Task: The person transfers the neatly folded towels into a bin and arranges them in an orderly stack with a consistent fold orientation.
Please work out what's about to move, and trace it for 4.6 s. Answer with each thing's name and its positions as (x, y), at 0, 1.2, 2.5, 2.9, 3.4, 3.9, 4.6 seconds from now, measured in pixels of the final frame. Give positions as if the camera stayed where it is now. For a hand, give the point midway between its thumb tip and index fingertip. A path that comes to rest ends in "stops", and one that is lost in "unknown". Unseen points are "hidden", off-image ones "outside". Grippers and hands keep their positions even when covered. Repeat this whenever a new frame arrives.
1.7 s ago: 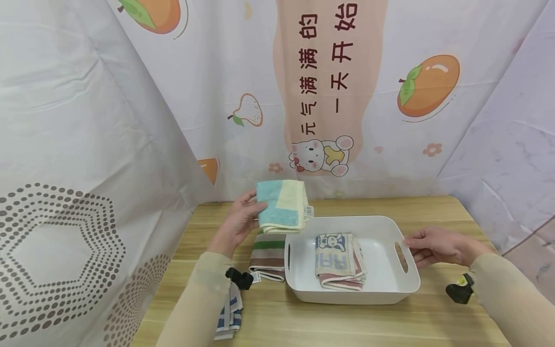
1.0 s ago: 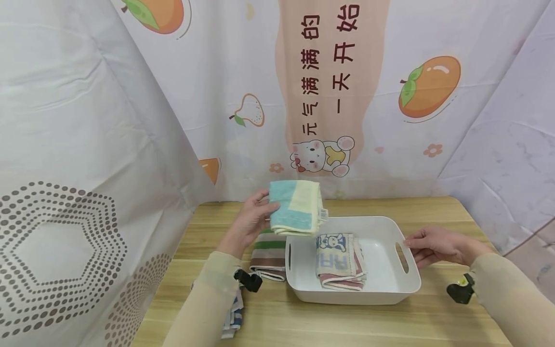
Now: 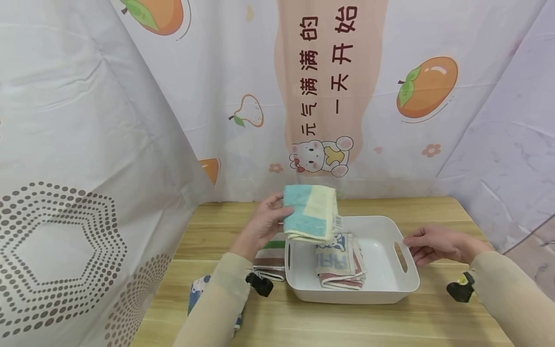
blue and yellow folded towel: (310, 213) (322, 220) (332, 226) (335, 227) (336, 229) (337, 231) (338, 234)
left hand: (292, 202) (303, 208) (315, 213) (317, 214) stops
right hand: (404, 250) (405, 236) (371, 229) (364, 227) (359, 222) (359, 221) (356, 225)

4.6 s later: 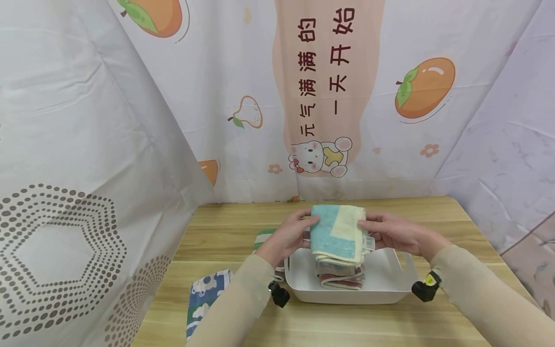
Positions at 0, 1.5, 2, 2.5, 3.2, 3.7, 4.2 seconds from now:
blue and yellow folded towel: (337, 234) (334, 241) (334, 245) (334, 249) (336, 253) stops
left hand: (320, 215) (318, 226) (316, 231) (317, 235) (313, 238) (315, 241) (312, 245)
right hand: (355, 226) (347, 229) (345, 233) (345, 239) (348, 247) (350, 250) (352, 251)

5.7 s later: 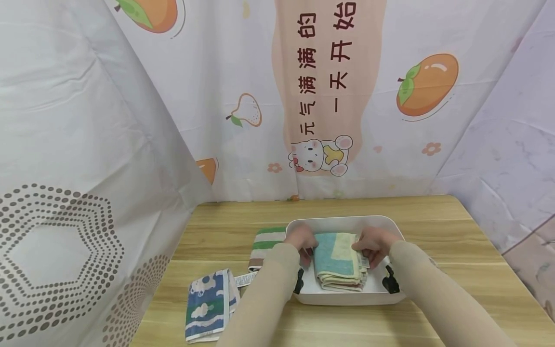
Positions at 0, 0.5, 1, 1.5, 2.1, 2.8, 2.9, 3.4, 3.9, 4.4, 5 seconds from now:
left hand: (312, 250) (312, 248) (310, 246) (311, 244) (309, 234) (285, 227) (283, 227) (271, 229) (260, 232) (251, 236) (251, 246)
right hand: (357, 254) (358, 254) (358, 255) (361, 255) (368, 247) (384, 239) (385, 239) (392, 237) (398, 237) (401, 241) (403, 248)

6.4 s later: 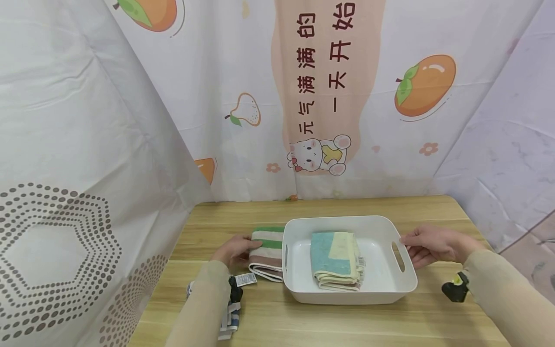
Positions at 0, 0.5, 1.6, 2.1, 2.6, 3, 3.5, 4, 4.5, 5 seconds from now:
green, white and brown striped towel: (267, 253) (267, 250) (265, 224) (266, 209) (283, 201) (296, 205) (305, 209) (310, 213) (315, 214) (320, 217)
left hand: (259, 245) (259, 243) (252, 215) (254, 200) (270, 193) (282, 196) (291, 199) (296, 202) (302, 204) (306, 206)
right hand: (400, 250) (398, 251) (400, 252) (399, 252) (399, 252) (400, 252) (400, 251) (400, 249) (400, 240) (399, 238)

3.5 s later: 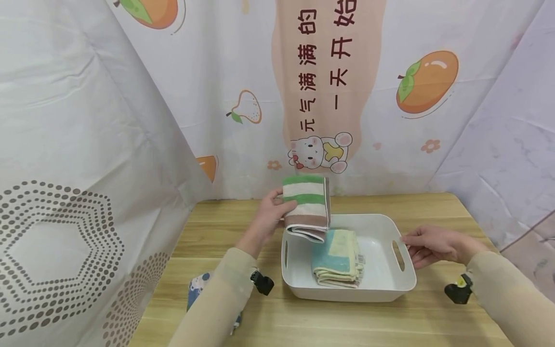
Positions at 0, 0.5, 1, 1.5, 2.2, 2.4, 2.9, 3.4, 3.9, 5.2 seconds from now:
green, white and brown striped towel: (306, 207) (312, 211) (316, 212) (321, 214) (329, 219) (332, 221) (335, 222) (336, 223) (335, 223) (335, 231)
left hand: (292, 197) (297, 200) (303, 202) (307, 204) (315, 207) (316, 207) (319, 209) (321, 211) (320, 211) (316, 212)
right hand: (401, 249) (401, 247) (401, 238) (400, 236) (387, 229) (381, 231) (370, 231) (364, 231) (357, 222) (352, 217)

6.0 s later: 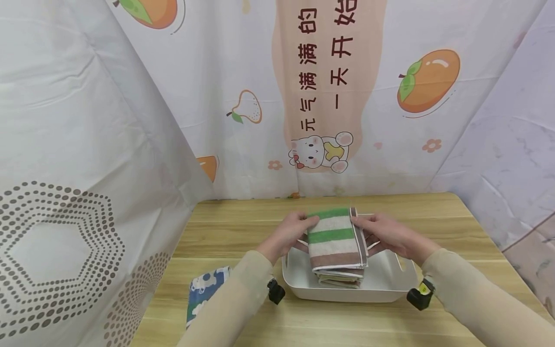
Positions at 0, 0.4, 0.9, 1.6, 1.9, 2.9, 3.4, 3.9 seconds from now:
left hand: (318, 222) (319, 224) (316, 224) (317, 232) (320, 235) (321, 244) stops
right hand: (350, 228) (350, 229) (352, 231) (355, 232) (356, 231) (352, 245) (354, 247) (355, 249)

